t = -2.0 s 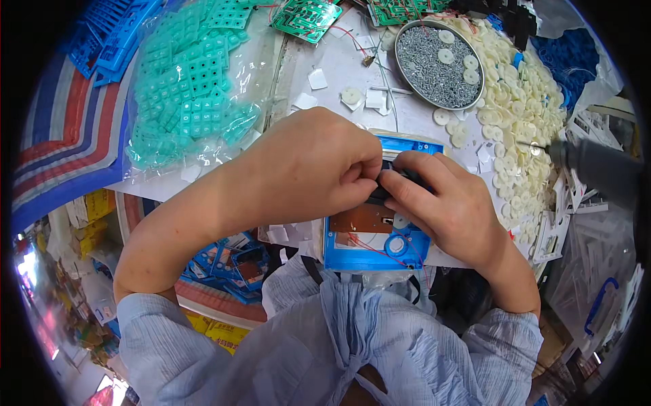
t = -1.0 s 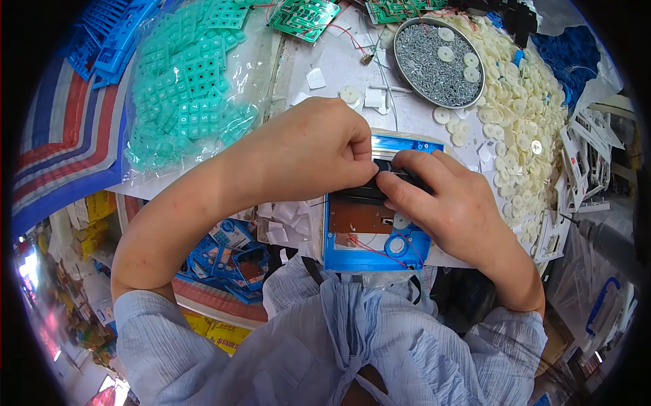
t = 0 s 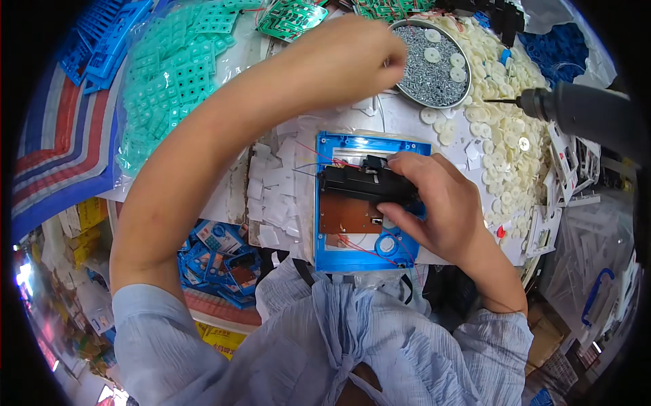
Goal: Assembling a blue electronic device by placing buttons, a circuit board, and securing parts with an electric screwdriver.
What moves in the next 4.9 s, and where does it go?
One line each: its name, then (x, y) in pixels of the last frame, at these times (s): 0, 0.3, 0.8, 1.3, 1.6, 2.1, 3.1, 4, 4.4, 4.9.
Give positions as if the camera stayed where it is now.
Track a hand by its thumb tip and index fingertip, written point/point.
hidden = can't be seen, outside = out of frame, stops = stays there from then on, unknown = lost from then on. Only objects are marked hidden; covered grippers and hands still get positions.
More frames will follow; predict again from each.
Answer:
black plastic module with wires: (368, 183) (399, 184) (399, 184) (399, 184) (389, 185) (374, 177) (364, 176) (371, 179) stops
gray electric screwdriver: (585, 112) (585, 112) (596, 215) (575, 297) (581, 286) (565, 222) (519, 267) (527, 263) (550, 243) (571, 267)
left hand: (396, 82)/(386, 78) (420, 77)/(418, 76) (435, 142)/(419, 126) (381, 210)/(383, 200) (378, 205)/(380, 177) (347, 197)/(358, 164) (352, 198)/(358, 163) (352, 202)/(358, 171) (352, 202)/(359, 165) (372, 185)/(377, 174)
right hand: (390, 208)/(393, 164) (443, 208)/(468, 167) (591, 269)/(620, 169) (512, 386)/(564, 328) (542, 355)/(593, 277) (526, 250)/(549, 113) (406, 279)/(455, 200) (464, 292)/(502, 203) (522, 292)/(548, 193) (538, 338)/(580, 240)

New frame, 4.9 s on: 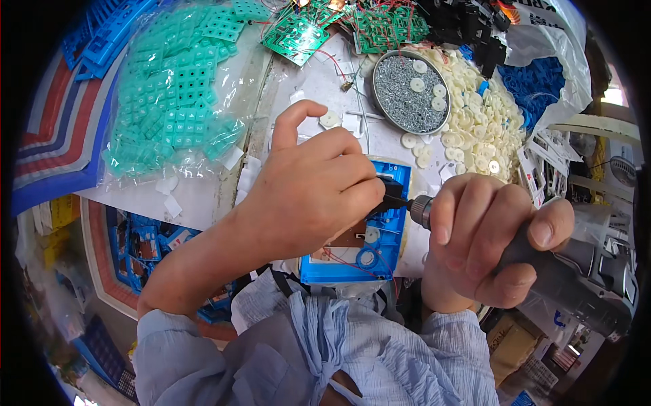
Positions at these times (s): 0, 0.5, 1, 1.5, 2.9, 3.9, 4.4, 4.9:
black plastic module with wires: (388, 192) (388, 192) (388, 192) (358, 189) (360, 196) (350, 195) (355, 196) (363, 192)
gray electric screwdriver: (539, 262) (541, 299) (544, 281) (564, 158) (552, 234) stops
left hand: (360, 201)/(367, 191) (358, 246)/(375, 233) (362, 249)/(370, 231) (340, 159)/(335, 154) (339, 173)/(330, 171) (348, 168)/(337, 166) (335, 215)/(345, 182) (333, 211)/(348, 181)
right hand: (521, 309)/(544, 234) (523, 376)/(559, 316) (548, 344)/(571, 275) (543, 178)/(592, 158) (378, 213)/(372, 178) (379, 214)/(365, 180) (380, 212)/(368, 181) (610, 307)/(634, 240)

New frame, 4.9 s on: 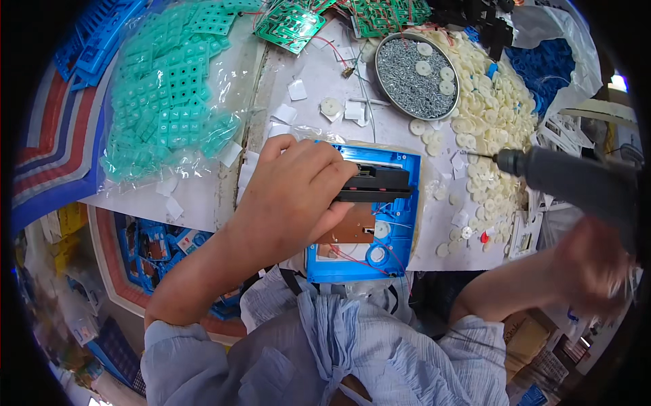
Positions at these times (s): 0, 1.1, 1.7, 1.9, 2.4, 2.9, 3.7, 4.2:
black plastic module with wires: (368, 184) (360, 186) (362, 191) (370, 188) (372, 181) (386, 160) (369, 167) (364, 165)
gray electric screwdriver: (580, 183) (513, 188) (505, 174) (521, 198) (604, 187) stops
left hand: (337, 205)/(351, 173) (339, 210)/(349, 178) (347, 205)/(347, 185) (345, 208)/(352, 186) (342, 197)/(356, 167) (329, 209)/(336, 158) (331, 220)/(351, 172) (333, 223)/(353, 172)

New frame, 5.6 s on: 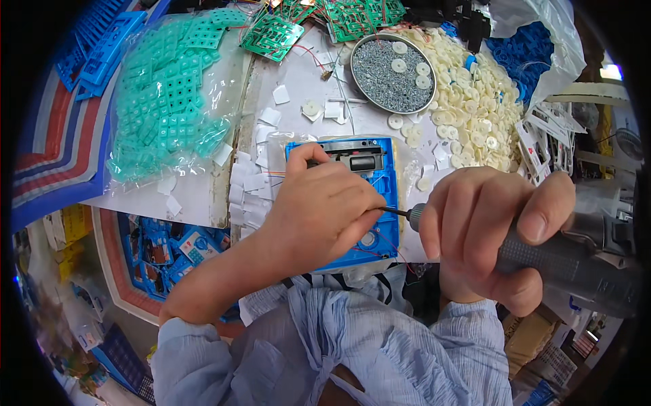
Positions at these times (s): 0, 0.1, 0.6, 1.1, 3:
gray electric screwdriver: (539, 254) (537, 247) (517, 129) (510, 127) (567, 156)
left hand: (368, 213)/(378, 205) (365, 210)/(376, 201) (382, 73)/(382, 73) (391, 74)/(388, 75) (304, 178)/(290, 145)
right hand: (515, 321)/(542, 221) (516, 306)/(538, 211) (447, 125)/(441, 73) (410, 119)/(425, 103) (543, 149)/(552, 88)

